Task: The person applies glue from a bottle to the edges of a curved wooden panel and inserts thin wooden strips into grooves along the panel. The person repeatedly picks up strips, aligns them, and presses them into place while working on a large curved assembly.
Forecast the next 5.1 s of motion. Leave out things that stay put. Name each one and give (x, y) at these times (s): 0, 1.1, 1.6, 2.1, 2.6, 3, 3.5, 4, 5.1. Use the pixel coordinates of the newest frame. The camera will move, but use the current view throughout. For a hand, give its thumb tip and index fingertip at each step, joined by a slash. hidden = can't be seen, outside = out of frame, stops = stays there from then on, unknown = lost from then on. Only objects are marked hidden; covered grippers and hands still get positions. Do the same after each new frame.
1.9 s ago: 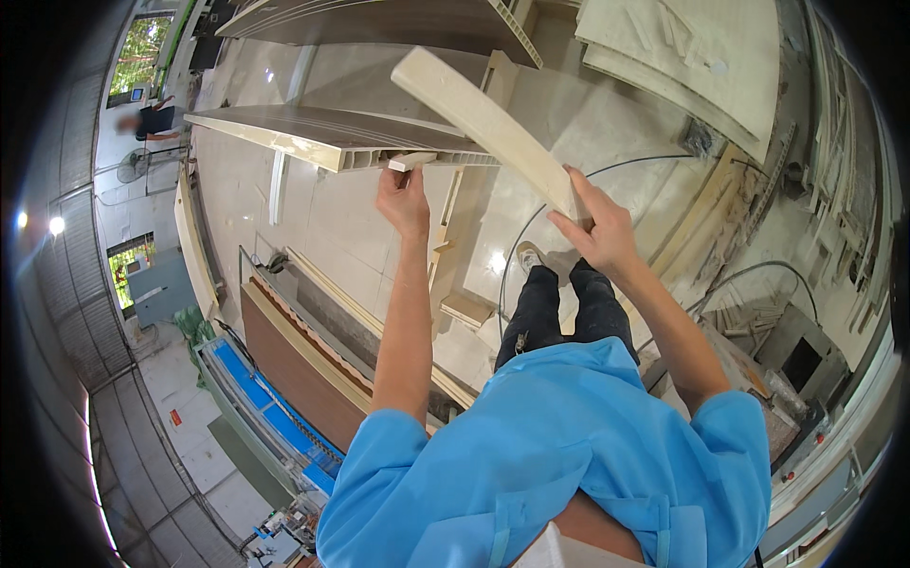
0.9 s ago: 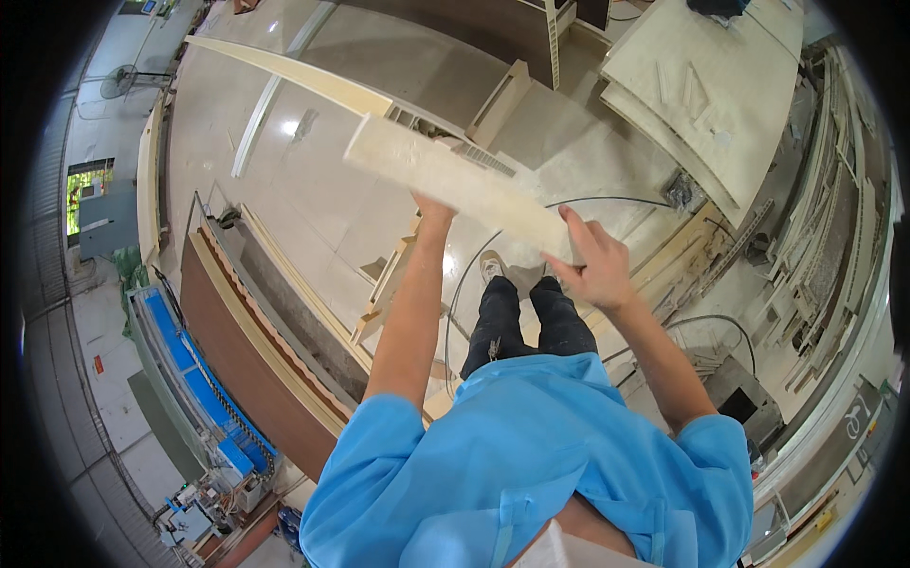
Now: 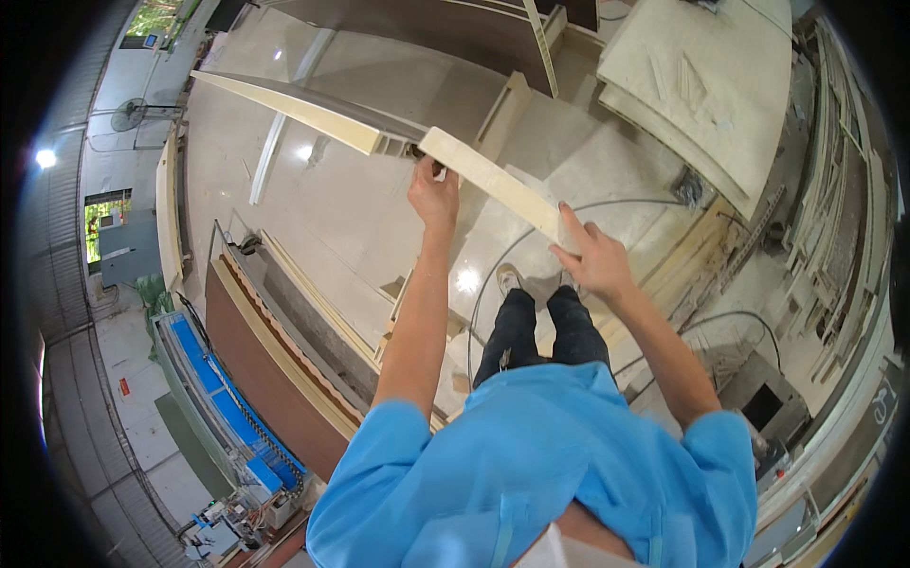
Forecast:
long pale wooden batten: (500, 185) (518, 150) (504, 184) (510, 166) (522, 165) (554, 144) (511, 179) (605, 215) (666, 165)
short thin pale strip: (438, 169) (436, 159) (430, 171) (438, 156) (442, 159) (430, 153) (428, 169) (447, 238) (445, 193)
left hand: (452, 166)/(439, 160) (445, 163)/(431, 158) (445, 170)/(435, 162) (447, 160)/(431, 153) (447, 162)/(434, 158) (437, 157)/(423, 158) (444, 171)/(431, 165) (457, 214)/(446, 197) (460, 189)/(434, 182)
right hand: (550, 254)/(561, 204) (557, 239)/(579, 184) (543, 243)/(548, 197) (553, 245)/(565, 200) (551, 243)/(566, 197) (566, 238)/(586, 192) (537, 252)/(550, 206) (588, 253)/(602, 239) (652, 193)/(668, 193)

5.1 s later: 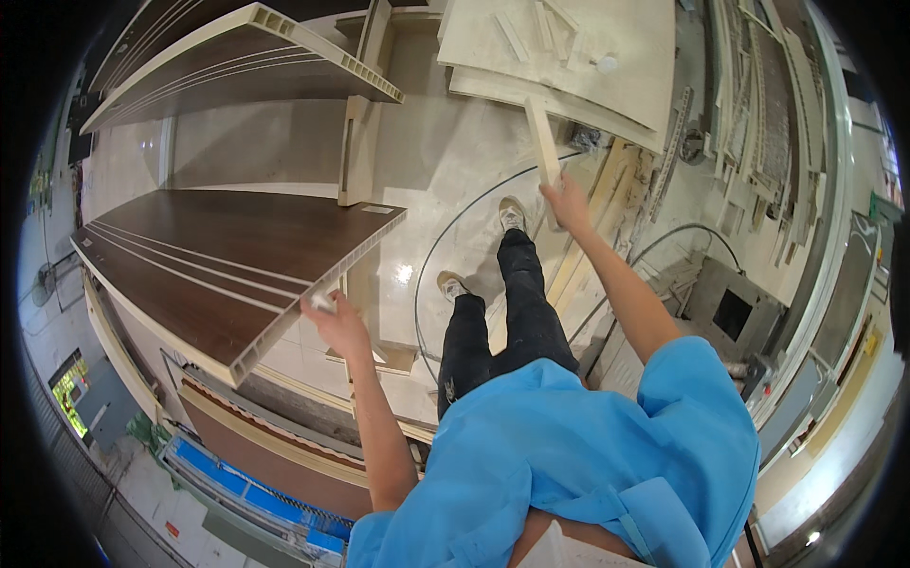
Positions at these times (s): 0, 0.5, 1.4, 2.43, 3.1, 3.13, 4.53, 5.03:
long pale wooden batten: (546, 153) (530, 39) (535, 53) stops
short thin pale strip: (326, 304) (332, 321) (444, 388) (436, 408) (443, 417) (442, 417) (428, 420) (425, 414)
left hand: (336, 295)/(311, 295) (335, 305)/(314, 315) (436, 361)/(440, 355) (437, 390)/(435, 382) (442, 396)/(440, 390) (443, 396)/(441, 391) (428, 400)/(426, 394) (427, 395)/(425, 392)
right hand: (540, 186)/(559, 174) (534, 60)/(554, 47) (357, 283)/(327, 271) (344, 277)/(330, 273) (315, 305)/(297, 302) (318, 306)/(301, 303) (305, 296)/(298, 294) (308, 288)/(302, 284)

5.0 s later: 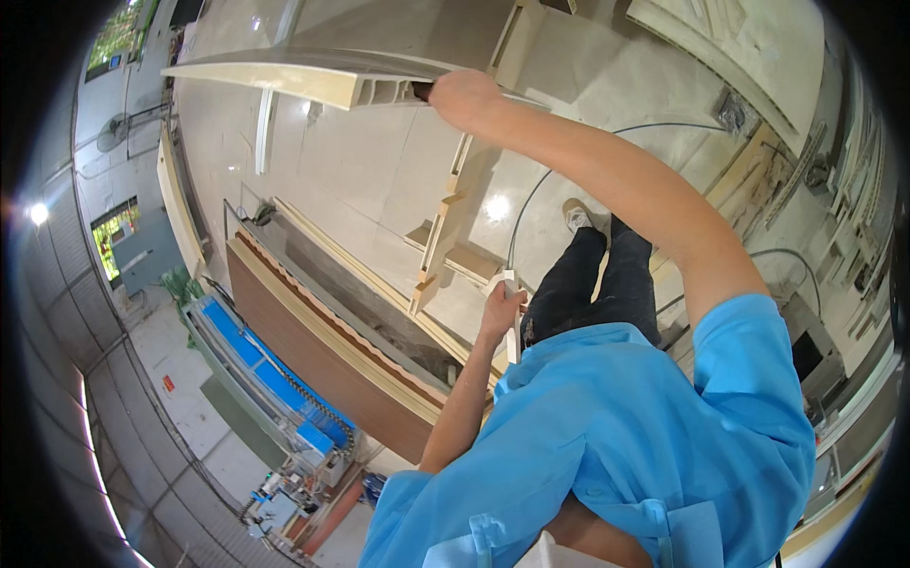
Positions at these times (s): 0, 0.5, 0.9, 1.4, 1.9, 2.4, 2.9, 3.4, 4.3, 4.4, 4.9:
short thin pale strip: (510, 315) (498, 317) (506, 202) (524, 146) (488, 117) (436, 143) (438, 129) (438, 117) (424, 102) stops
left hand: (523, 293)/(519, 290) (502, 285)/(503, 287) (506, 222)/(496, 194) (484, 170)/(485, 145) (471, 139)/(461, 112) (393, 174)/(403, 139) (397, 151)/(412, 128) (398, 129)/(414, 105) (398, 92)/(392, 78) (392, 93)/(382, 78) (394, 98)/(386, 77)
right hand: (454, 105)/(447, 103) (549, 136)/(553, 127) (523, 177)/(524, 184) (562, 117)/(552, 132) (668, 79)/(671, 80) (707, 83)/(710, 79) (632, 70)/(630, 65) (466, 115)/(462, 121) (459, 100)/(447, 107) stops

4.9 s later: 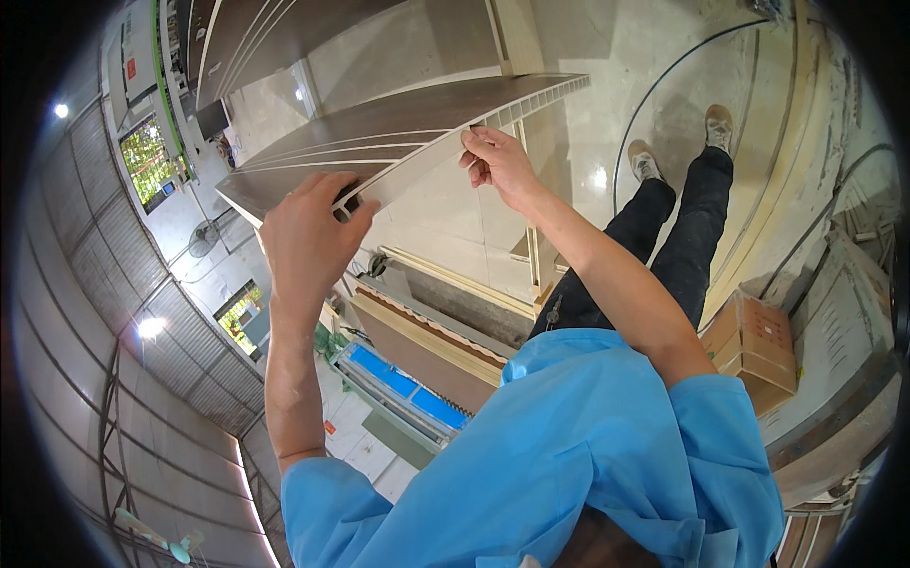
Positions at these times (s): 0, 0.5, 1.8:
short thin pale strip: (409, 169) (412, 167) (432, 150)
left hand: (368, 202)/(352, 181) (372, 201)/(355, 179) (389, 191)/(378, 165)
right hand: (464, 133)/(460, 141) (464, 132)/(461, 139) (458, 134)/(480, 124)

